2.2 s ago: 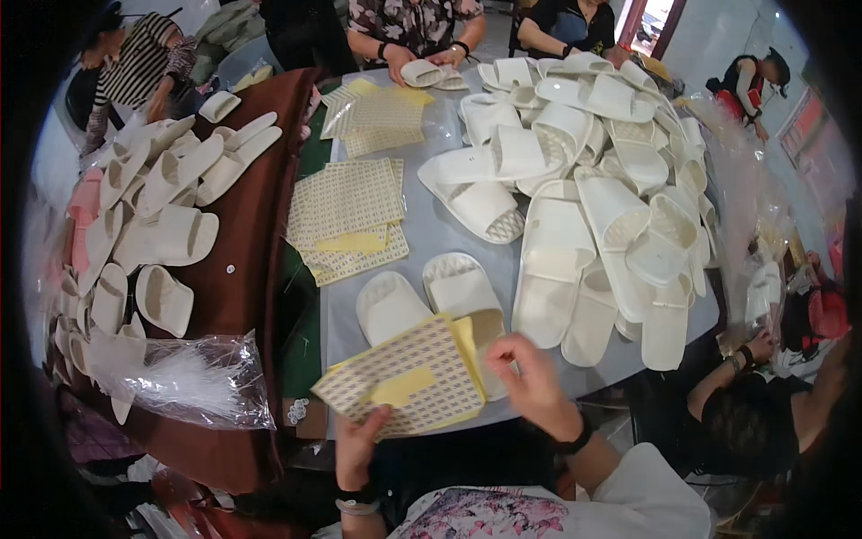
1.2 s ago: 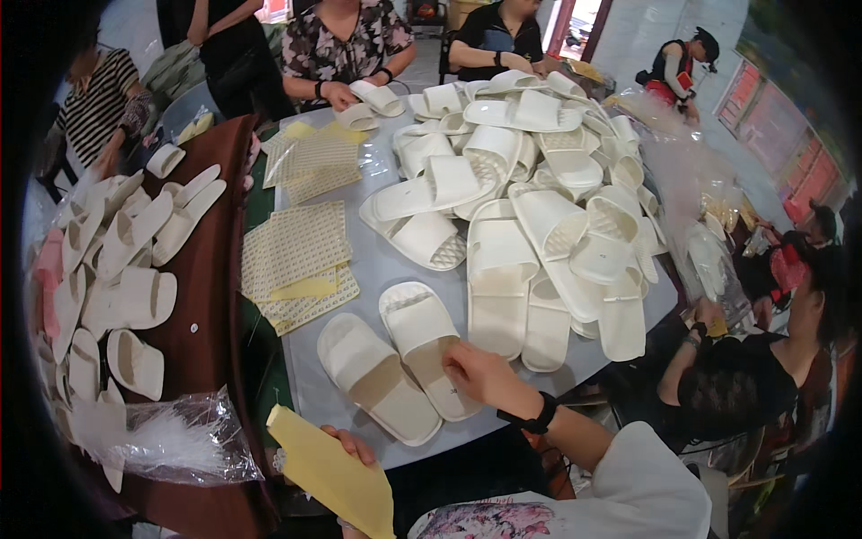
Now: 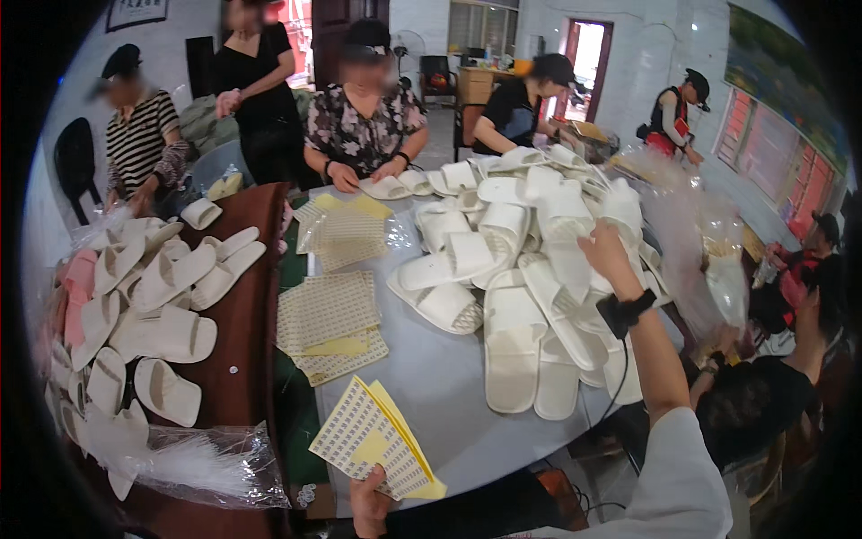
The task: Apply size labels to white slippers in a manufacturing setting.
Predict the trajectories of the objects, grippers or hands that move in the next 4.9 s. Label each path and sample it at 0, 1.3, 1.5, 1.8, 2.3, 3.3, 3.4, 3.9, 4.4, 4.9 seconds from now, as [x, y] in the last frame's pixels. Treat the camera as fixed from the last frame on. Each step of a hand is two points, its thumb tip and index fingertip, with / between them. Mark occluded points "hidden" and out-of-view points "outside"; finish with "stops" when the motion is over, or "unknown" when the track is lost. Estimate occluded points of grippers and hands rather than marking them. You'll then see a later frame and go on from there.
yellow size label sheets: [374, 442] [365, 460] [351, 492] [351, 486] [348, 487] [392, 451] [399, 452] [410, 461] [406, 459] [401, 460]
white slipper: [566, 240] [501, 257] [493, 260] stops
white slipper: [618, 229] [519, 208] stops
white slipper: [447, 263] [379, 232] [385, 330] [405, 375] [405, 375] [399, 402] [394, 383] [416, 386] stops
white slipper: [500, 239] [459, 247] [460, 385] [477, 417] [409, 439] [341, 405] stops
left hand: [379, 468]/[372, 451] [369, 480]/[360, 459] [352, 492]/[351, 473] [352, 487]/[347, 472] [355, 487]/[348, 472] [385, 473]/[380, 457] [384, 473]/[376, 457] [390, 481]/[374, 463] stops
right hand: [579, 235]/[587, 227] [462, 228]/[439, 219] [463, 341]/[425, 316] [489, 408]/[468, 366] [428, 410]/[448, 365] [386, 387]/[376, 369] [406, 397]/[395, 380] [451, 481]/[443, 449] [452, 441]/[453, 429] [442, 436]/[444, 421]

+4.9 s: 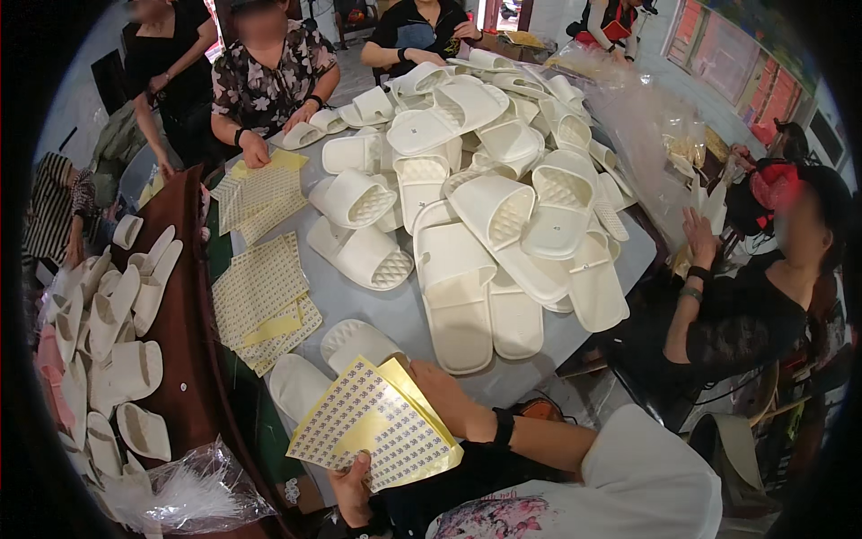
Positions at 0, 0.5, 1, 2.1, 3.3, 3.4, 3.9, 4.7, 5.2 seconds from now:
yellow size label sheets: [373, 427] [363, 416] [376, 416] [348, 423] [359, 421] [355, 423] [332, 417] [348, 404] [364, 398]
left hand: [364, 454]/[349, 437] [359, 449]/[346, 436] [379, 444]/[378, 438] [350, 458]/[332, 440] [352, 453]/[342, 442] [351, 454]/[339, 442] [339, 452]/[328, 441] [352, 446]/[348, 439] [357, 437]/[330, 433]
right hand: [406, 395]/[404, 378] [413, 389]/[415, 381] [402, 419]/[402, 412] [423, 409]/[432, 403] [440, 401]/[428, 383] [442, 394]/[429, 380] [428, 406]/[419, 397] [330, 466]/[328, 462] [301, 478]/[295, 469]

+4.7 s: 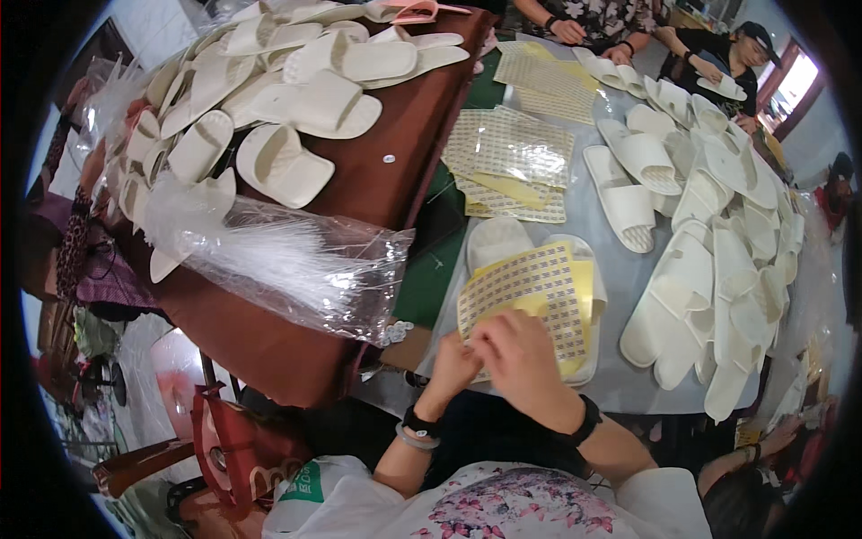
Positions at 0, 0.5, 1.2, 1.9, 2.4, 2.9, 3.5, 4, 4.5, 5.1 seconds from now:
yellow size label sheets: [525, 303] [520, 307] [486, 294] [497, 301] [510, 309] [509, 322] [510, 321] [512, 323] [404, 354] [405, 299]
left hand: [493, 339]/[489, 330] [481, 333]/[458, 309] [459, 323]/[459, 301] [465, 329]/[462, 310] [483, 338]/[482, 327] [484, 345]/[486, 336] [478, 344]/[480, 329] [473, 345]/[478, 332] [426, 335]/[455, 328] [427, 310]/[457, 310]
right hand: [481, 344]/[486, 339] [406, 326]/[408, 314] [575, 349]/[595, 328] [574, 354]/[577, 346] [584, 338]/[589, 328] [523, 343]/[527, 335] [515, 346]/[519, 339] [539, 347]/[549, 341] [575, 351]/[578, 347] [556, 346]/[557, 334]

